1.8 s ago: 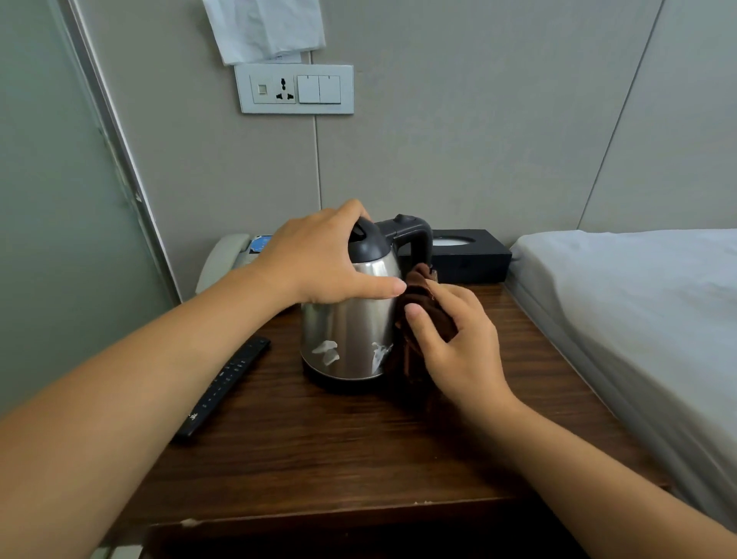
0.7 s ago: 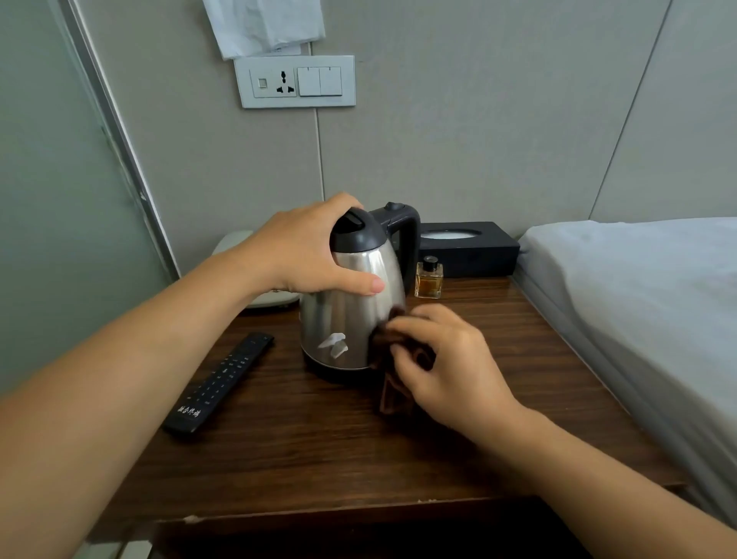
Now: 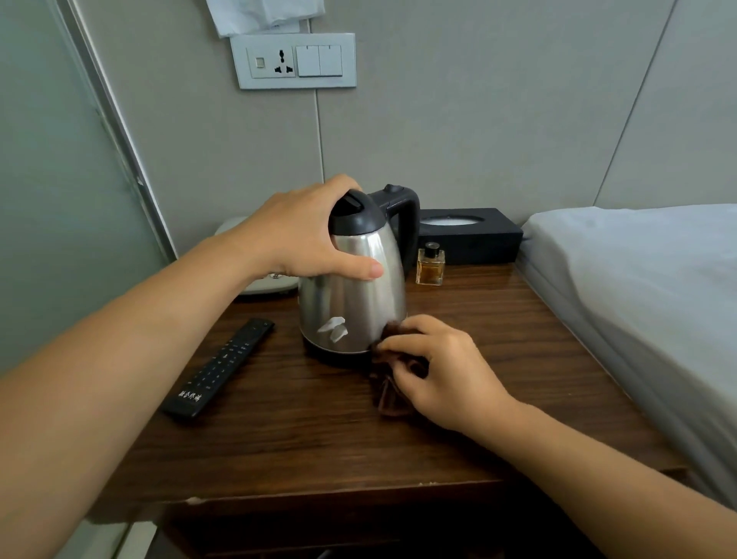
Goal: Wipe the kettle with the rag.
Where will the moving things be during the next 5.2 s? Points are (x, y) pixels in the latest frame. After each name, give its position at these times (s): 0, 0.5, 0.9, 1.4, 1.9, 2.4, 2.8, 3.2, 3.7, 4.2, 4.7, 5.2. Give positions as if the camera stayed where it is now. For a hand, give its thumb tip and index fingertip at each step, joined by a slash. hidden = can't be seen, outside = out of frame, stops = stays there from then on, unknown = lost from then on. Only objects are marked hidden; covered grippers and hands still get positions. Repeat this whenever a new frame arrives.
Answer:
dark brown rag: (394, 371) (401, 368) (415, 340) (408, 327) (401, 301) (412, 295) (423, 323) (433, 322) (416, 320) (403, 312) (405, 333) (405, 332)
left hand: (385, 271)/(364, 207) (385, 268)/(366, 204) (387, 269)/(368, 206) (380, 266)/(372, 205) (381, 247)/(380, 197) (380, 247)/(381, 199) (387, 243)/(379, 201) (408, 238)/(351, 213) (382, 217)/(371, 191) (363, 277)/(375, 192) (379, 279)/(375, 196) (380, 280)/(375, 196)
right hand: (391, 355)/(373, 336) (399, 353)/(382, 336) (425, 307)/(411, 298) (414, 287)/(416, 263) (383, 297)/(380, 268) (413, 258)/(407, 233) (421, 286)/(419, 267) (424, 301)/(431, 254) (411, 311)/(419, 258) (400, 289)/(403, 251) (402, 304)/(404, 277) (399, 305)/(404, 282)

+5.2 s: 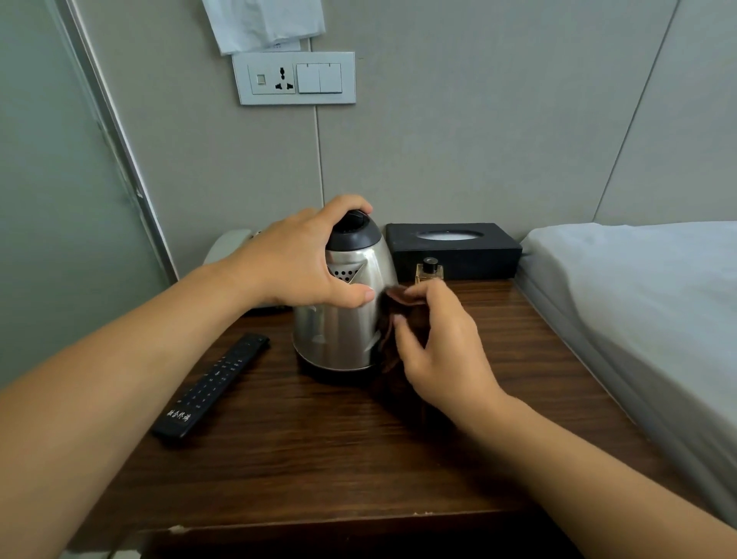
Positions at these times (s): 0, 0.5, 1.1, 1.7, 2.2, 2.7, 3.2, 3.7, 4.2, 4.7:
dark brown rag: (401, 350) (422, 335) (442, 342) (435, 380) (466, 335) (404, 364) (411, 375) (407, 355) (410, 343) (409, 337)
left hand: (375, 297)/(372, 212) (374, 301)/(383, 215) (373, 303)/(384, 213) (375, 303)/(385, 213) (375, 302)/(384, 211) (379, 301)/(385, 213) (382, 299)/(381, 213) (383, 297)/(380, 214) (383, 294)/(378, 212) (397, 292)/(383, 212)
right hand: (395, 322)/(401, 299) (417, 302)/(411, 275) (441, 313)/(440, 288) (439, 395)/(437, 328) (444, 323)/(454, 312) (390, 369)/(393, 340) (392, 380)/(396, 362) (390, 348)/(401, 338) (401, 323)/(410, 319) (394, 333)/(405, 326)

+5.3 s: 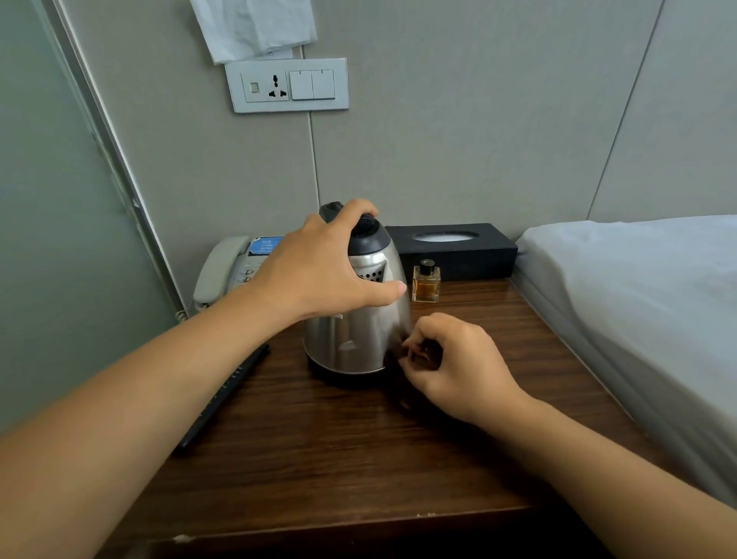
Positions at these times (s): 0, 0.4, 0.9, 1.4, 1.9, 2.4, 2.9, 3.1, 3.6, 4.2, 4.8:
dark brown rag: (420, 362) (409, 366) (434, 332) (407, 333) (426, 331) (425, 331) (425, 329) (410, 309) (433, 324) (410, 338) (415, 346)
left hand: (402, 288)/(376, 219) (420, 284)/(371, 215) (391, 274)/(363, 230) (358, 220)/(364, 226) (376, 245)/(367, 226) (375, 246)/(365, 225) (376, 247)/(362, 225) (375, 247)/(362, 223) (381, 262)/(365, 228) stops
right hand: (403, 362)/(413, 356) (389, 368)/(395, 358) (420, 307)/(429, 303) (389, 338)/(394, 309) (417, 318)/(415, 295) (418, 322)/(418, 304) (416, 318)/(418, 301) (399, 304)/(400, 282) (417, 315)/(425, 292) (415, 329)/(424, 299) (403, 364)/(405, 331)

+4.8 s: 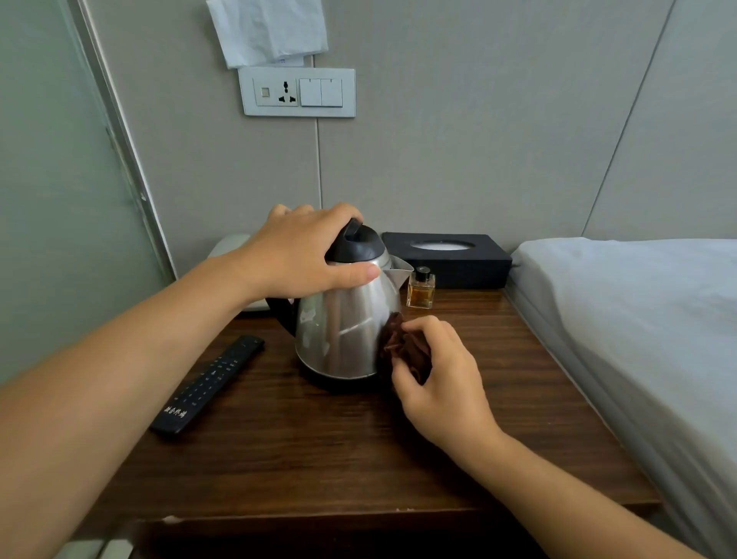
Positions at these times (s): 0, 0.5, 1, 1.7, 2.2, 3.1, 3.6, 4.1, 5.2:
stainless steel kettle with black handle: (348, 307) (346, 308) (342, 307) (338, 307) (337, 305) (331, 302) (330, 303) (330, 302) (325, 295)
dark brown rag: (404, 349) (394, 350) (393, 333) (385, 335) (396, 313) (379, 330) (372, 345) (378, 311) (379, 325)
left hand: (376, 268)/(359, 234) (376, 268)/(356, 232) (377, 267)/(352, 233) (376, 266)/(343, 236) (354, 286)/(352, 229) (357, 274)/(339, 229) (341, 289)/(341, 208) (312, 289)/(332, 213) (307, 336)/(339, 237)
right hand: (392, 366)/(396, 335) (384, 364)/(384, 324) (385, 351)/(381, 312) (379, 358)/(372, 315) (379, 328)/(397, 278) (372, 340)/(373, 305) (371, 377)/(369, 318) (374, 332)/(382, 283) (365, 340)/(373, 302)

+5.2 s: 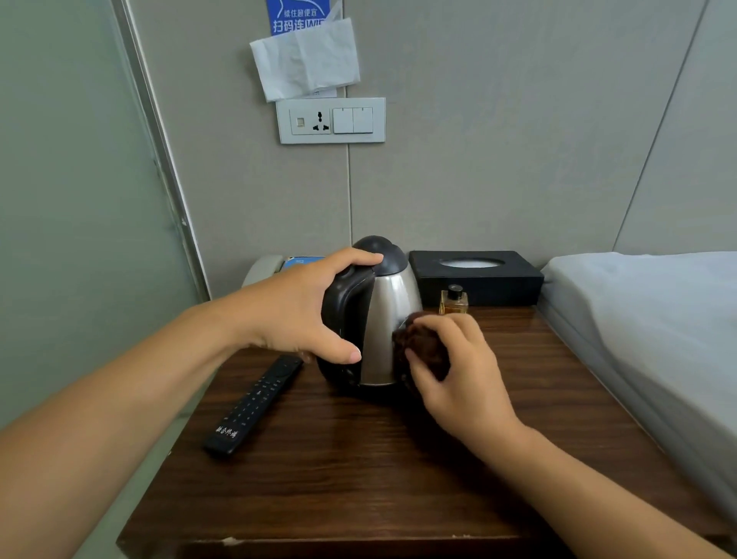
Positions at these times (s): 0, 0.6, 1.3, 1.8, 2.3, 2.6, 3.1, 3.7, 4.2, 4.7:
dark brown rag: (423, 345) (420, 313) (405, 345) (427, 312) (447, 324) (396, 305) (384, 311) (381, 366) (473, 330) (470, 335)
left hand: (356, 357)/(384, 259) (353, 349)/(375, 238) (352, 348)/(375, 239) (356, 347)/(376, 238) (351, 343)/(375, 237) (349, 341)/(372, 237) (346, 341)/(371, 237) (349, 341)/(373, 237) (316, 326)/(352, 249) (316, 307)/(331, 262)
right hand: (408, 360)/(416, 322) (408, 326)/(418, 288) (401, 357)/(396, 324) (419, 310)/(422, 284) (434, 316)/(440, 297) (380, 310)/(382, 276) (371, 323)/(372, 290) (381, 380)/(363, 342) (460, 317)/(463, 291) (459, 323)/(463, 297)

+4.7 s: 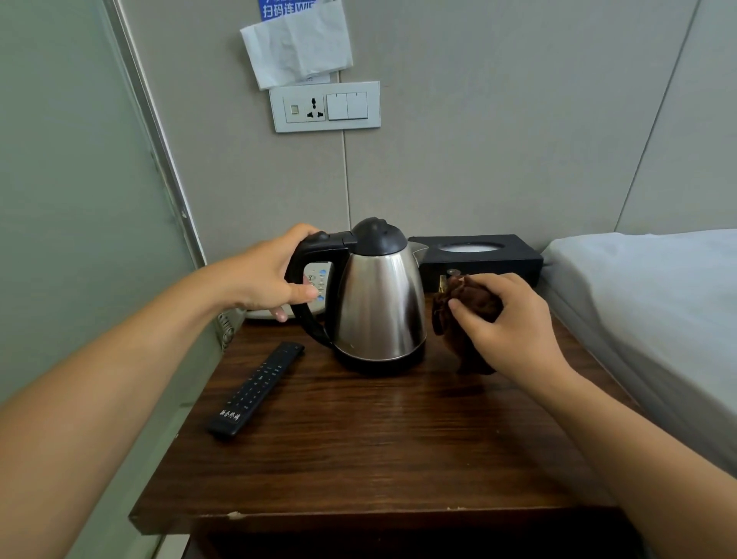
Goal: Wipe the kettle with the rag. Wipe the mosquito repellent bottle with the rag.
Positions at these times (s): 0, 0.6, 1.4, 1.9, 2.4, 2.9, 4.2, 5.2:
stainless steel kettle with black handle: (375, 297) (364, 291) (361, 283) (374, 272) (370, 245) (369, 239) (428, 234) (428, 234)
dark brown rag: (465, 317) (425, 325) (429, 368) (425, 384) (408, 329) (402, 316) outside outside
left hand: (314, 293)/(327, 248) (333, 313)/(364, 275) (345, 288)/(354, 210) (336, 282)/(338, 238) (348, 280)/(341, 236) (349, 275)/(344, 235) outside outside
right hand: (454, 305)/(459, 280) (409, 311)/(407, 270) (419, 341)/(402, 287) (407, 351)/(412, 286) (390, 291)/(402, 248) (390, 278)/(397, 242) outside outside

